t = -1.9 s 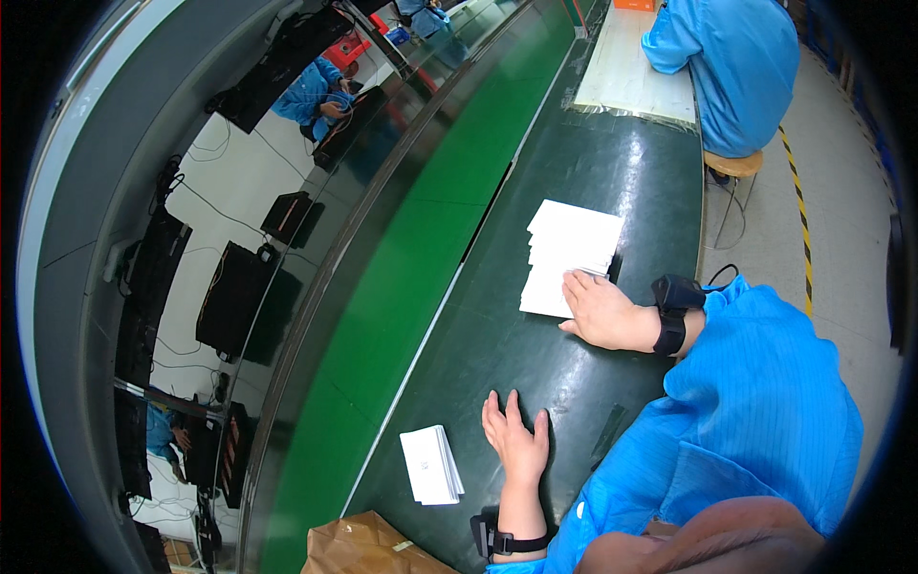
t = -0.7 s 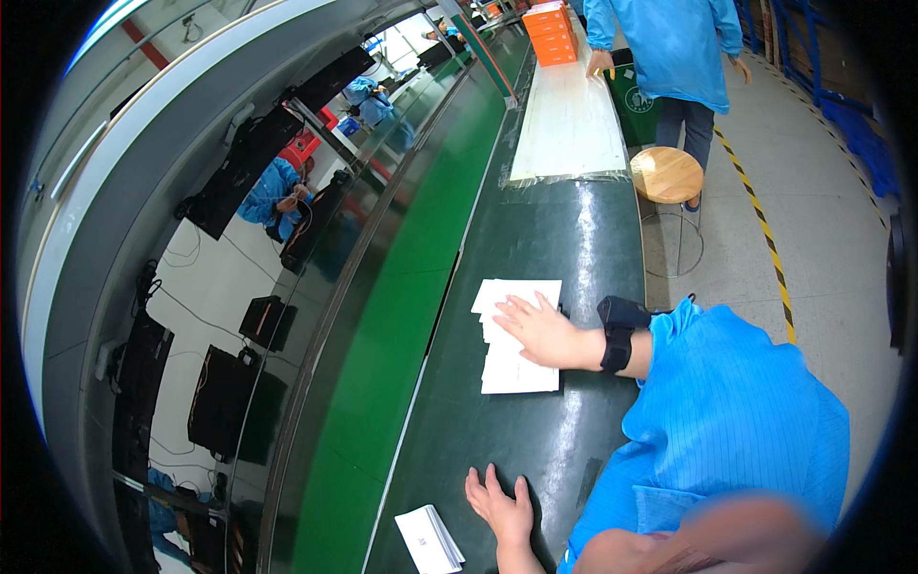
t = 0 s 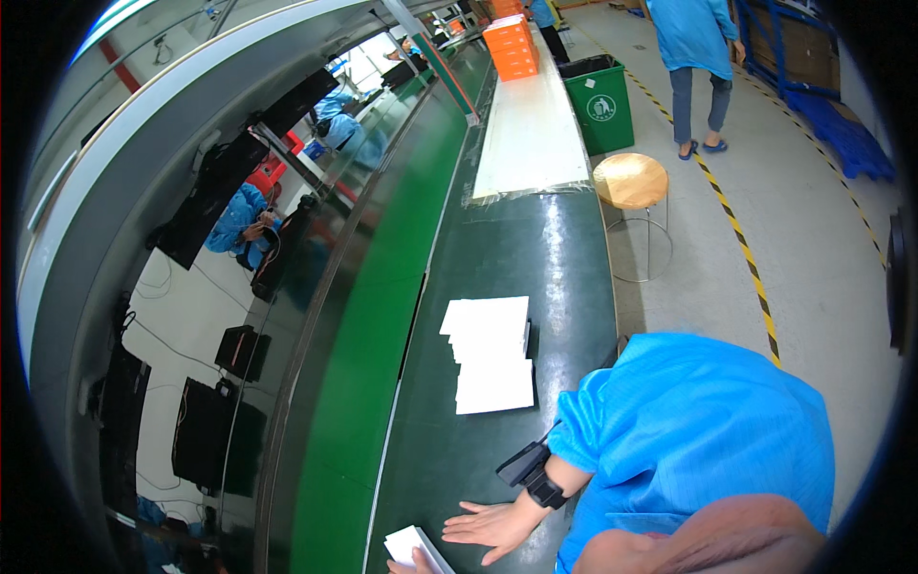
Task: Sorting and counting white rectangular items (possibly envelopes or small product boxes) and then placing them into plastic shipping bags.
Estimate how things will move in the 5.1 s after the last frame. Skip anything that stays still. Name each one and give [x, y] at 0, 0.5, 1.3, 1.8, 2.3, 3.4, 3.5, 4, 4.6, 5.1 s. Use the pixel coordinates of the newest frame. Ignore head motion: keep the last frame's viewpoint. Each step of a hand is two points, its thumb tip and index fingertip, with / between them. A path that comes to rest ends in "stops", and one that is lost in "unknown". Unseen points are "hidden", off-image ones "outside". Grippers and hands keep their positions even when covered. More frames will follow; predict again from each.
small stack of white envelopes: [417, 552] [430, 539] [438, 516] [449, 532] [439, 534] [458, 530] [454, 527] [452, 525] [435, 505] [447, 508]
left hand: [406, 556]/[379, 567] [413, 541]/[411, 531] [425, 534]/[408, 517] [417, 536]/[412, 532] [406, 546]/[402, 538] [418, 539]/[416, 531] [416, 535]/[412, 529] [416, 533]/[406, 529] [441, 524]/[406, 519] [475, 525]/[430, 501]
right hand: [491, 556]/[447, 531] [472, 549]/[434, 523] [456, 523]/[432, 487] [464, 520]/[446, 501] [433, 472]/[428, 463] [497, 398]/[484, 389] [498, 405]/[475, 381] [473, 458]/[440, 420] [462, 486]/[427, 475] [470, 494]/[444, 492]

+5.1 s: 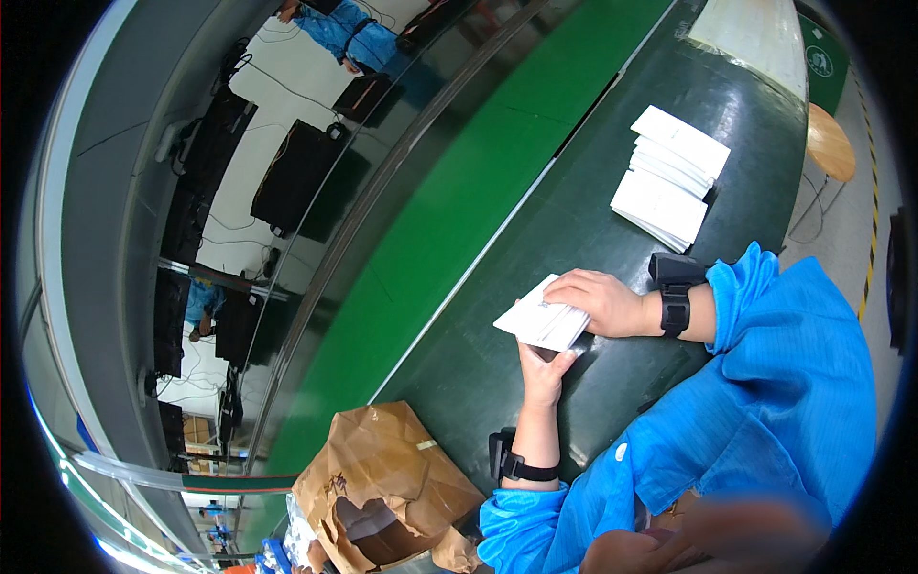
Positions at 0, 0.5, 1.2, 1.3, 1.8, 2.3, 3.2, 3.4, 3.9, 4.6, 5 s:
small stack of white envelopes: [545, 316] [548, 309] [519, 316] [532, 312] [528, 315] [529, 314] [622, 287] [648, 279] [633, 254] [634, 253] [627, 240]
left hand: [569, 349]/[526, 300] [535, 322]/[530, 307] [504, 326]/[500, 318] [516, 322]/[513, 313] [513, 325]/[509, 316] [513, 323]/[510, 315] [572, 326]/[568, 310] [664, 307]/[616, 273] [660, 277]/[600, 250] [613, 245]/[600, 228] [607, 232]/[586, 216]
right hand: [571, 312]/[551, 296] [561, 310]/[551, 287] [630, 185]/[625, 147] [643, 218]/[650, 172] [674, 246]/[672, 191] [661, 260]/[655, 208] [656, 218]/[649, 174] [660, 182]/[652, 145] [653, 228]/[644, 206] [650, 250]/[637, 221] [654, 235]/[643, 201]

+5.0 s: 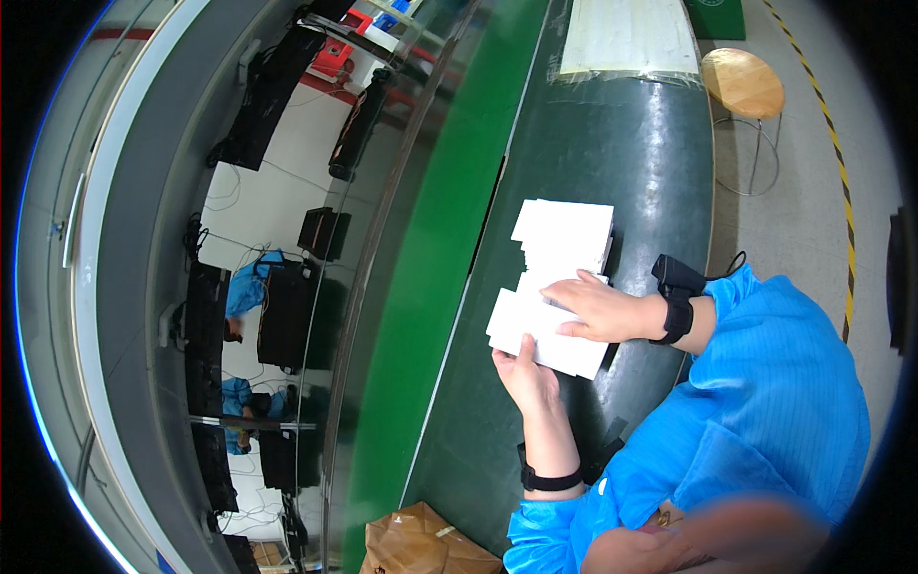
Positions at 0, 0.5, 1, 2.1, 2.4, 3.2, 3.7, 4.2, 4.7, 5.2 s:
small stack of white envelopes: [545, 334] [561, 305] hidden hidden hidden hidden hidden hidden hidden hidden
thick stack of white envelopes: [564, 231] [564, 231] [556, 252] [556, 249] [547, 251] [555, 244] stops
thick stack of white envelopes: [556, 288] [556, 288] [550, 304] [558, 306] [554, 307] [544, 295] [556, 299] stops
left hand: [527, 332]/[507, 322] [538, 314]/[507, 326] [535, 309]/[504, 324] [523, 252]/[503, 246] [486, 267]/[472, 262] [510, 347]/[469, 334] outside [436, 558]/[431, 560] outside/[414, 566] outside/[421, 569]
right hand: [564, 324]/[547, 296] [550, 179]/[547, 172] [556, 243]/[538, 220] [579, 256]/[560, 225] [573, 276]/[556, 249] [576, 370]/[548, 338] [552, 441]/[530, 423] [554, 431]/[535, 414] [546, 437]/[527, 424] [552, 435]/[533, 421]

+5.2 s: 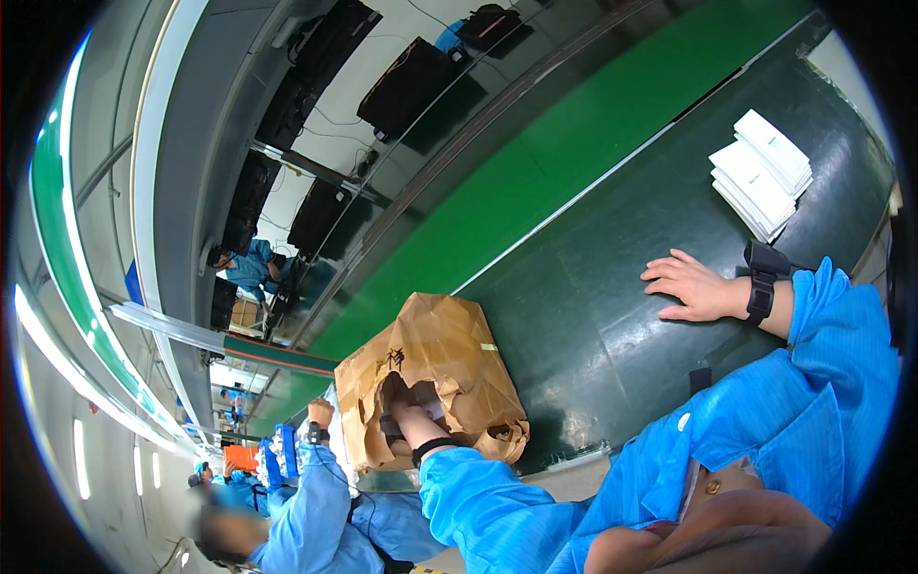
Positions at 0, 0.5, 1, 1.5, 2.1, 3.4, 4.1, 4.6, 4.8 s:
bunch of white printed envelopes: hidden hidden [411, 431] [625, 312] [666, 265] [679, 273] [678, 281] [676, 301] [678, 304]
small bunch of white envelopes: hidden hidden hidden hidden hidden [637, 259] [656, 330] [686, 304] [686, 304]
left hand: [395, 396]/[399, 388] [395, 389]/[400, 385] [423, 455]/[402, 439] [606, 350]/[565, 309] [642, 299]/[605, 257] [604, 289]/[596, 275] [636, 348]/[629, 307] [643, 299]/[661, 304] [653, 295]/[657, 299]
right hand: [664, 314]/[653, 290] [662, 316]/[652, 290] [652, 321]/[638, 295] [673, 311]/[635, 268] [675, 276]/[669, 235] [686, 245]/[668, 238] [683, 249]/[663, 249] [677, 267]/[657, 275] [673, 273]/[653, 281]

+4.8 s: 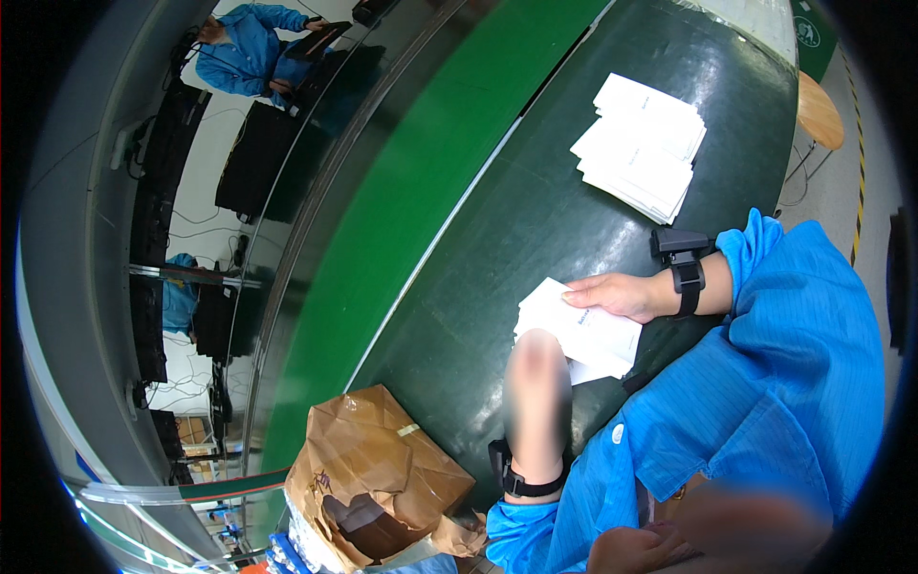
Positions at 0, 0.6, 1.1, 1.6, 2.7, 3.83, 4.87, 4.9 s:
bunch of white printed envelopes: [581, 324] [585, 314] [576, 282] [573, 283] [574, 288] [580, 288] [582, 257] [581, 262]
left hand: [548, 332]/[555, 328] [547, 346]/[543, 322] [504, 353]/[504, 341] [583, 360]/[571, 331] [561, 351]/[522, 338] [551, 326]/[549, 309] [542, 338]/[550, 327] [540, 338]/[549, 327]
right hand: [564, 294]/[546, 307] [570, 280]/[548, 301] [573, 250]/[546, 273] [571, 250]/[548, 265] [573, 255]/[549, 259] [574, 256]/[548, 272] [585, 223]/[557, 231] [583, 226]/[556, 231]

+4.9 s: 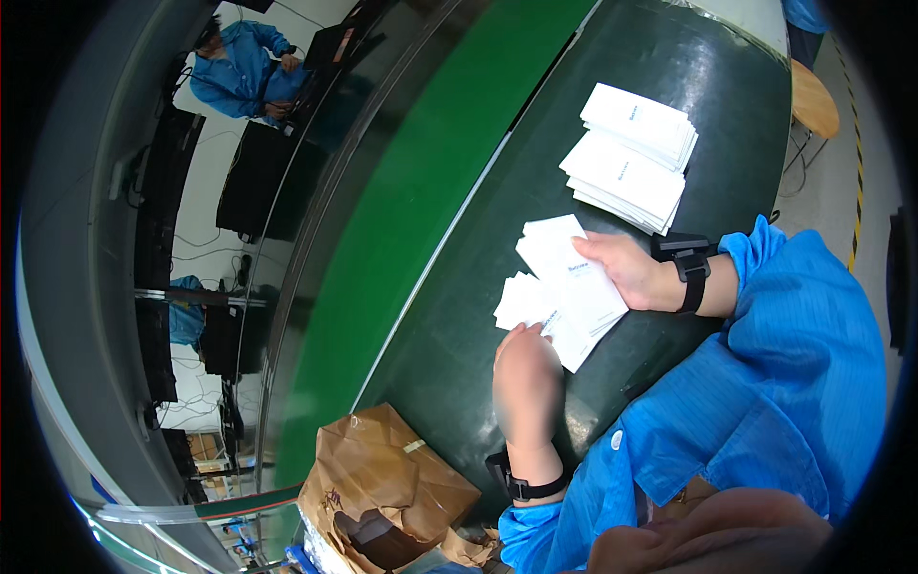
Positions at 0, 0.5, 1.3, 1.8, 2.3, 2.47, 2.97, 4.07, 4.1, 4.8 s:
bunch of white printed envelopes: [574, 274] [572, 302] [574, 258] [566, 263] [567, 306] [559, 312] [569, 313] [552, 286] [553, 289] [555, 301]
left hand: [537, 349]/[545, 339] [553, 335]/[561, 319] [513, 352]/[500, 335] [532, 341]/[538, 319] [553, 332]/[499, 319] [572, 323]/[507, 314] [572, 324]/[510, 312] [524, 342]/[530, 335] [525, 344]/[531, 337] [541, 336]/[547, 335]
right hand: [574, 239]/[549, 243] [561, 282]/[540, 272] [580, 228]/[554, 244] [567, 238]/[546, 237] [569, 293]/[547, 248] [570, 305]/[544, 262] [569, 290]/[543, 250] [566, 267]/[550, 257] [565, 269]/[550, 259] [566, 280]/[556, 276]

